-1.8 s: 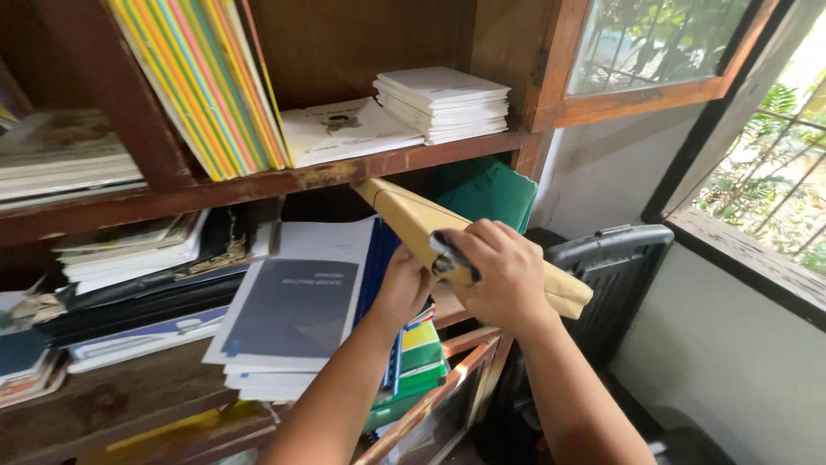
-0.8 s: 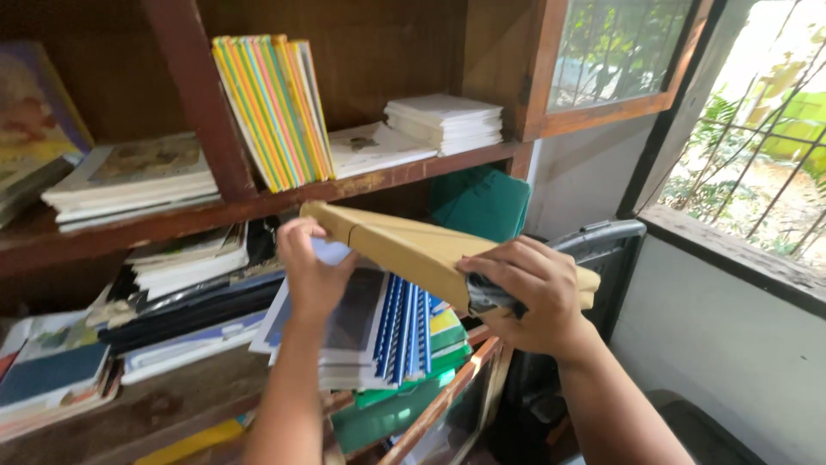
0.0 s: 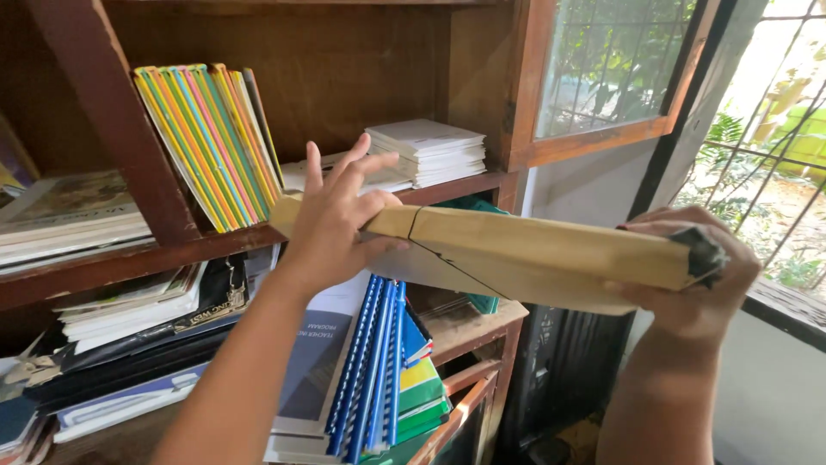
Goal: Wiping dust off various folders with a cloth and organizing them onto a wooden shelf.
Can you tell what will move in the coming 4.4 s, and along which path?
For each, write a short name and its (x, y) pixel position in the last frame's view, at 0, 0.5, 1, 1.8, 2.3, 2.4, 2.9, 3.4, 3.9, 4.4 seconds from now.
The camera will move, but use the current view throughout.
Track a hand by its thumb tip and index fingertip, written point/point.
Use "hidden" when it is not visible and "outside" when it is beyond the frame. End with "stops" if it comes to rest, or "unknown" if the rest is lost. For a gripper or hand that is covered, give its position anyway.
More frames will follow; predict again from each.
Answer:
brown paper folder with elastic cord: (478, 253) (354, 256) (326, 252) (314, 237) (304, 251) stops
dark patterned cloth: (698, 256) (517, 183) (440, 156) (356, 168) (400, 140) (326, 178) (405, 157) (373, 173) (328, 209) (284, 223)
left hand: (410, 249)/(397, 215) (314, 245)/(288, 207) (278, 244)/(255, 211) (324, 271)/(300, 215) (315, 288)/(291, 226) (314, 286)/(291, 226) (309, 293)/(286, 228) (311, 292)/(289, 229) (309, 288)/(288, 226) (311, 286)/(285, 236)
right hand: (617, 281)/(644, 228) (483, 231)/(494, 186) (413, 200)/(424, 171) (363, 196)/(365, 157) (386, 171)/(402, 138) (322, 208)/(334, 165) (390, 180)/(411, 153) (380, 195)/(370, 159) (343, 226)/(331, 198) (297, 234)/(298, 222)

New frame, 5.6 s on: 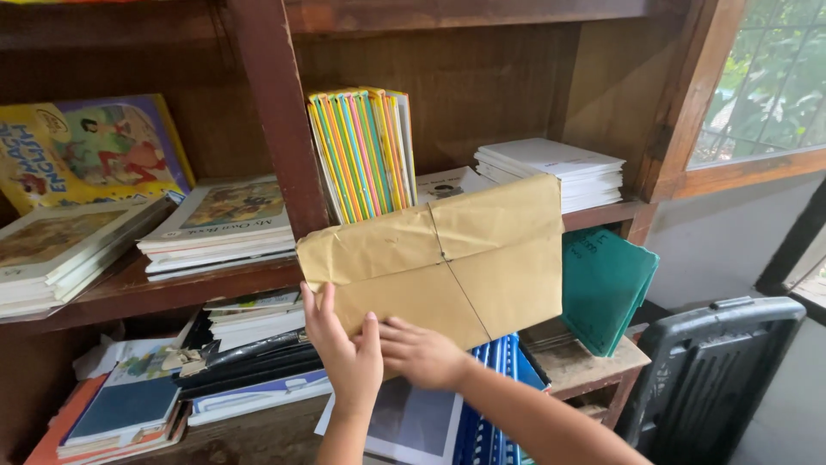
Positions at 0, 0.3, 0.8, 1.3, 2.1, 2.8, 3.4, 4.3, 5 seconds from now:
dark patterned cloth: (475, 269) (488, 273) (463, 255) (452, 251) (389, 273) (431, 324) (565, 255) (554, 269) (290, 258)
left hand: (371, 318)/(329, 285) (404, 327)/(402, 302) (454, 255)/(458, 220) (448, 248)/(438, 206) (378, 263)/(396, 231) (407, 296)/(406, 272) (488, 308)/(488, 243) (491, 300)/(485, 247) (289, 284)/(282, 259)
right hand: (394, 371)/(369, 353) (495, 273)/(490, 264) (472, 290)/(453, 267) (465, 281)/(448, 263) (407, 291)/(389, 274) (444, 339)/(423, 330) (560, 290)/(563, 262) (545, 297)/(566, 276) (383, 292)/(382, 234)

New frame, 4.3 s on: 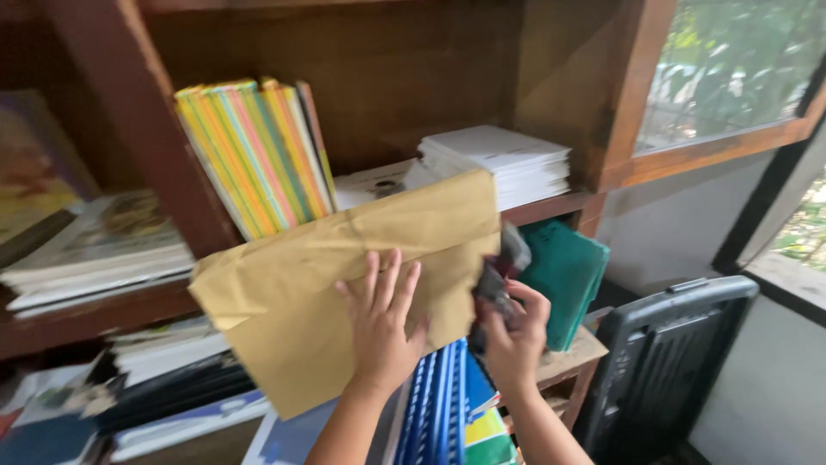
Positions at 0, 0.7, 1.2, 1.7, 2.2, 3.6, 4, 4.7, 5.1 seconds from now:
brown paper folder with elastic cord: (355, 287) (358, 293) (348, 296) (336, 298) (342, 292) (337, 299) (346, 291) (347, 308) (384, 359)
dark patterned cloth: (498, 282) (178, 291) (163, 314) (214, 360) (205, 350) (323, 242) (357, 230) (399, 304) (436, 358)
left hand: (428, 321)/(418, 264) (180, 321)/(166, 294) (181, 342)/(173, 320) (229, 392)/(230, 368) (218, 363)/(212, 343) (322, 279)/(317, 244) (307, 270)/(263, 226) (280, 321)/(285, 282) (329, 397)/(335, 387)
right hand: (490, 313)/(511, 290) (302, 321)/(291, 257) (293, 325)/(281, 255) (294, 321)/(280, 256) (304, 323)/(285, 259) (319, 279)/(355, 217) (345, 254)/(379, 227) (345, 258)/(422, 274) (420, 298)/(459, 299)

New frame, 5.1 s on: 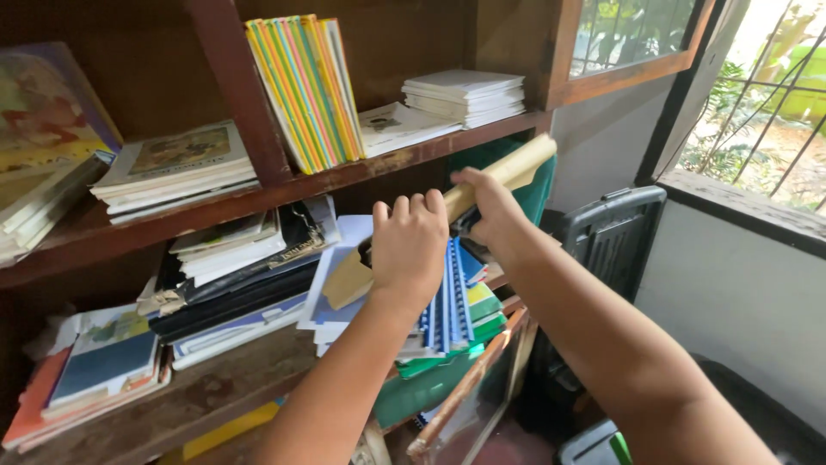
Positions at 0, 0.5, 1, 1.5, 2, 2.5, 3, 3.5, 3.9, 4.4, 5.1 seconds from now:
brown paper folder with elastic cord: (441, 213) (535, 240) (531, 266) (395, 208) (358, 208) (348, 210) (347, 208) (345, 203) (365, 199) stops
dark patterned cloth: (467, 225) (488, 208) (520, 182) (370, 119) (387, 159) (421, 120) (446, 118) (458, 147) (422, 155) (453, 132) (418, 140)
left hand: (423, 221)/(430, 209) (555, 286)/(538, 258) (561, 320)/(524, 259) (459, 235)/(422, 184) (405, 260)/(388, 210) (391, 255)/(371, 208) (387, 255)/(372, 209) (388, 251)/(371, 205) (350, 243)/(308, 219) (308, 236)/(267, 229) (298, 243)/(267, 237)
right hand: (457, 174)/(476, 185) (533, 212)/(535, 204) (542, 250)/(517, 230) (427, 171)/(393, 159) (384, 185)/(386, 167) (400, 162)/(410, 128) (424, 152)/(435, 119) (431, 184)/(443, 155) (416, 188)/(427, 151) (428, 160)/(441, 131) (402, 179)/(409, 149)

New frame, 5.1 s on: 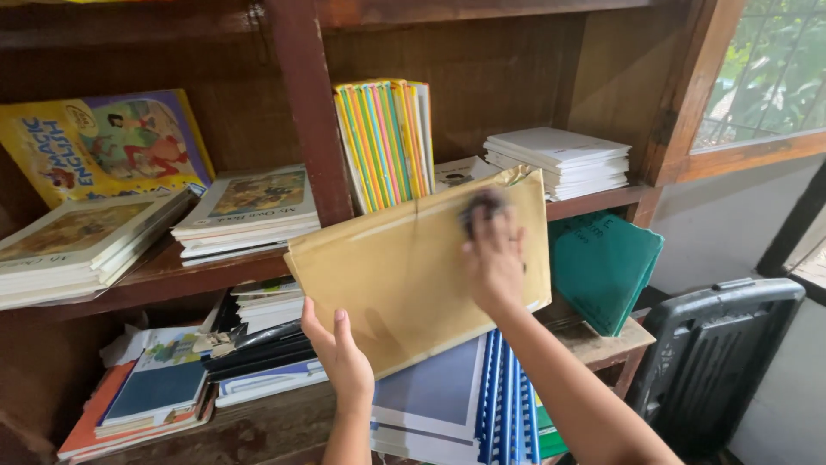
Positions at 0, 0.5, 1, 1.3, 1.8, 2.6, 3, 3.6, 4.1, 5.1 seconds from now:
dark patterned cloth: (484, 212) (421, 340) (525, 215) (403, 262) (447, 304) (491, 209) (437, 248) (464, 235) (415, 238) (496, 243)
left hand: (338, 315)/(312, 300) (341, 316)/(310, 302) (384, 329)/(340, 297) (384, 328)/(341, 301) (448, 335)/(435, 293) (414, 337)/(415, 294) (416, 270)/(398, 227) (417, 251)/(394, 213) (414, 260)/(391, 217) (397, 250)/(374, 225)
right hand: (461, 251)/(473, 220) (406, 403)/(381, 381) (487, 246)/(504, 221) (422, 296)/(414, 269) (450, 340)/(440, 313) (484, 240)/(483, 210) (443, 275)/(441, 248) (468, 265)/(464, 257) (420, 275)/(421, 251) (473, 291)/(482, 245)

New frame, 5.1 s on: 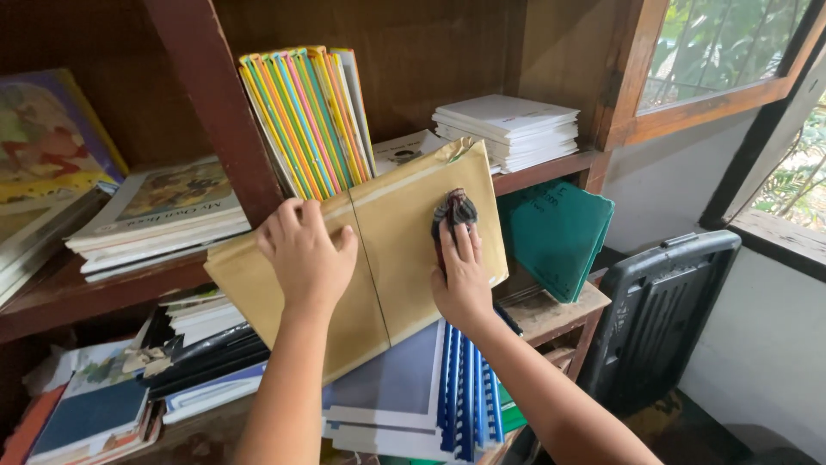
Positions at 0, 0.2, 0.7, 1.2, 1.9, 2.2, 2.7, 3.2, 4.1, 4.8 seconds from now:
brown paper folder with elastic cord: (366, 264) (365, 267) (395, 287) (454, 353) (517, 377) (543, 361) (401, 280) (368, 259) (370, 253) (380, 252)
dark patterned cloth: (453, 220) (442, 230) (430, 303) hidden hidden hidden (374, 184) (362, 171) (389, 353) (389, 353)
left hand: (349, 235)/(320, 210) (352, 249)/(323, 222) (372, 312)/(347, 281) (439, 364)/(435, 368) (583, 415)/(555, 371) (548, 402)/(528, 336) (471, 337)/(443, 276) (386, 333)/(371, 276) (372, 289)/(348, 263) (309, 273)/(243, 288)
right hand: (433, 271)/(439, 223) (414, 288)/(433, 235) (405, 292)/(458, 266) (448, 326)/(459, 318) (548, 331)/(552, 314) (559, 333)/(552, 289) (449, 253)/(386, 222) (400, 226)/(364, 185) (436, 275)/(446, 244) (434, 269)/(471, 201)

